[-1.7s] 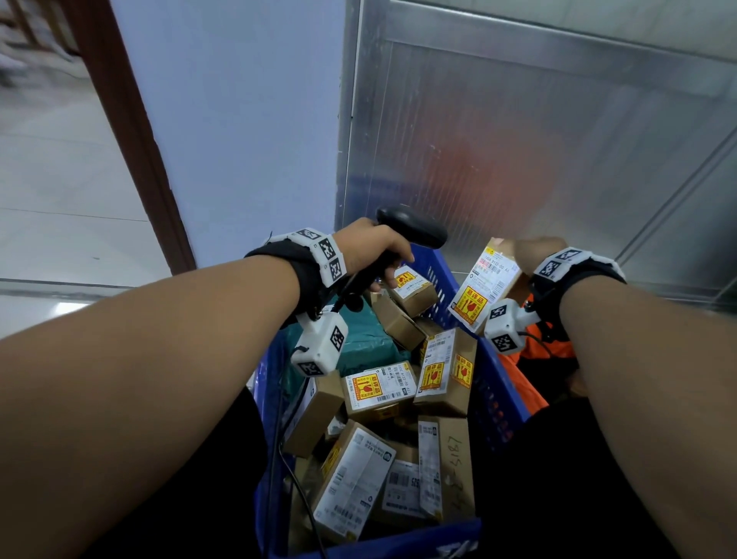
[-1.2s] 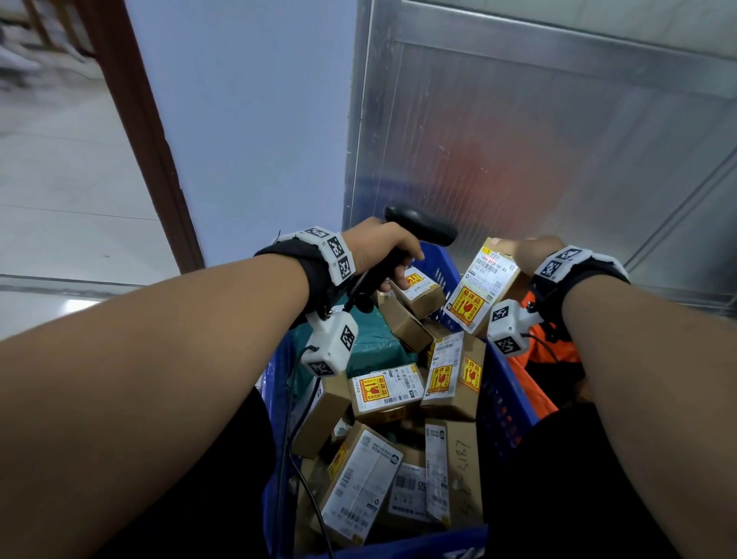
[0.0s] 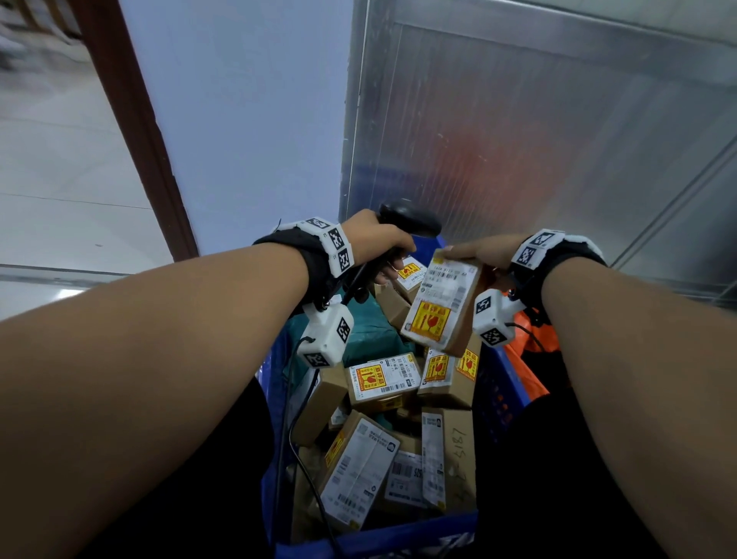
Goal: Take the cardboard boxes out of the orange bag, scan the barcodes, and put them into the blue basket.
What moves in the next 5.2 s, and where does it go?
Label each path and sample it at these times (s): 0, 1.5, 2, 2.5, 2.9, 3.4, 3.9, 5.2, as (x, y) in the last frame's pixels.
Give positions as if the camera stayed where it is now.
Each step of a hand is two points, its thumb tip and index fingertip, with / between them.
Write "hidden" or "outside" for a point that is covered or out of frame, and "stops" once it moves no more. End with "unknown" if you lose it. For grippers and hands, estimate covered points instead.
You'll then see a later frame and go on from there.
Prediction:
black handheld barcode scanner: (397, 231) (724, 284) (642, 331) (677, 294) (630, 175) (407, 223) (371, 155) (394, 181)
small cardboard box with white label: (443, 303) hidden hidden hidden (414, 409) stops
small cardboard box with yellow stickers: hidden hidden hidden (647, 369) (652, 246) (501, 254) (458, 208) (482, 194)
left hand: (412, 249)/(406, 256) (723, 317)/(710, 315) (632, 347)/(619, 348) (678, 314)/(663, 318) (632, 208)/(616, 213) (427, 253)/(419, 261) (407, 136)/(392, 177) (418, 216)/(406, 208)

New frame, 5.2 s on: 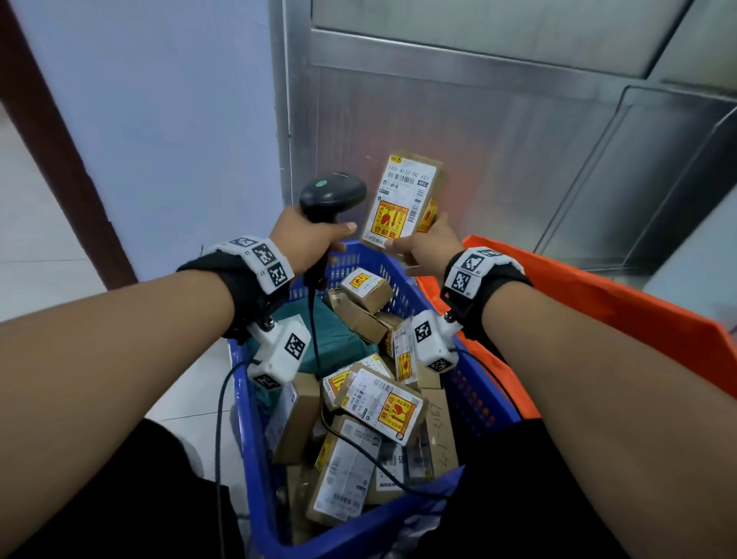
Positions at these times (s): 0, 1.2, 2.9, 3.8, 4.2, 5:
black handheld barcode scanner: (328, 202) (345, 218) (521, 305) (528, 240) (468, 230) (409, 241)
small cardboard box with yellow stickers: (402, 204) (405, 265) hidden (317, 425) stops
larger taped cardboard box: hidden hidden (539, 341) (556, 292) (529, 295) (460, 271)
left hand: (353, 229)/(343, 224) (367, 240)/(352, 247) (538, 311)/(517, 322) (546, 249)/(538, 262) (490, 245)/(477, 260) (432, 246)/(423, 268)
right hand: (389, 244)/(419, 226) (420, 296)/(422, 285) (554, 359)/(560, 341) (560, 302)/(578, 278) (532, 307)/(562, 284) (488, 302)/(494, 256)

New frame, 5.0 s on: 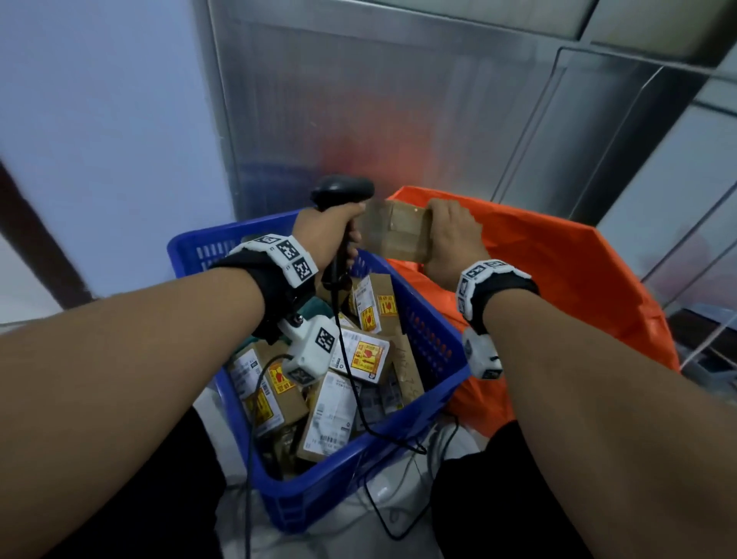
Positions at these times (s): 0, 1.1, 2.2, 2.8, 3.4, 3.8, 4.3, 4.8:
black handheld barcode scanner: (341, 202) (347, 207) (332, 214) (429, 200) (452, 245) (442, 263) (442, 269) (443, 272)
larger taped cardboard box: (397, 231) (416, 237) (368, 282) (315, 359) stops
small flat labelled cardboard box: hidden hidden hidden hidden (477, 260) (472, 267) (472, 269) (466, 280)
left hand: (364, 205)/(356, 227) (378, 209)/(363, 227) (356, 214)/(344, 229) (447, 198)/(444, 208) (465, 249)/(463, 257) (452, 270)/(449, 277) (456, 278)/(452, 286) (455, 281)/(451, 287)
right hand: (425, 259)/(428, 214) (454, 268)/(423, 224) (413, 273)/(373, 249) (475, 262)/(478, 259) (474, 304)/(468, 292) (451, 297)/(454, 282) (459, 304)/(460, 277) (461, 299)/(462, 285)

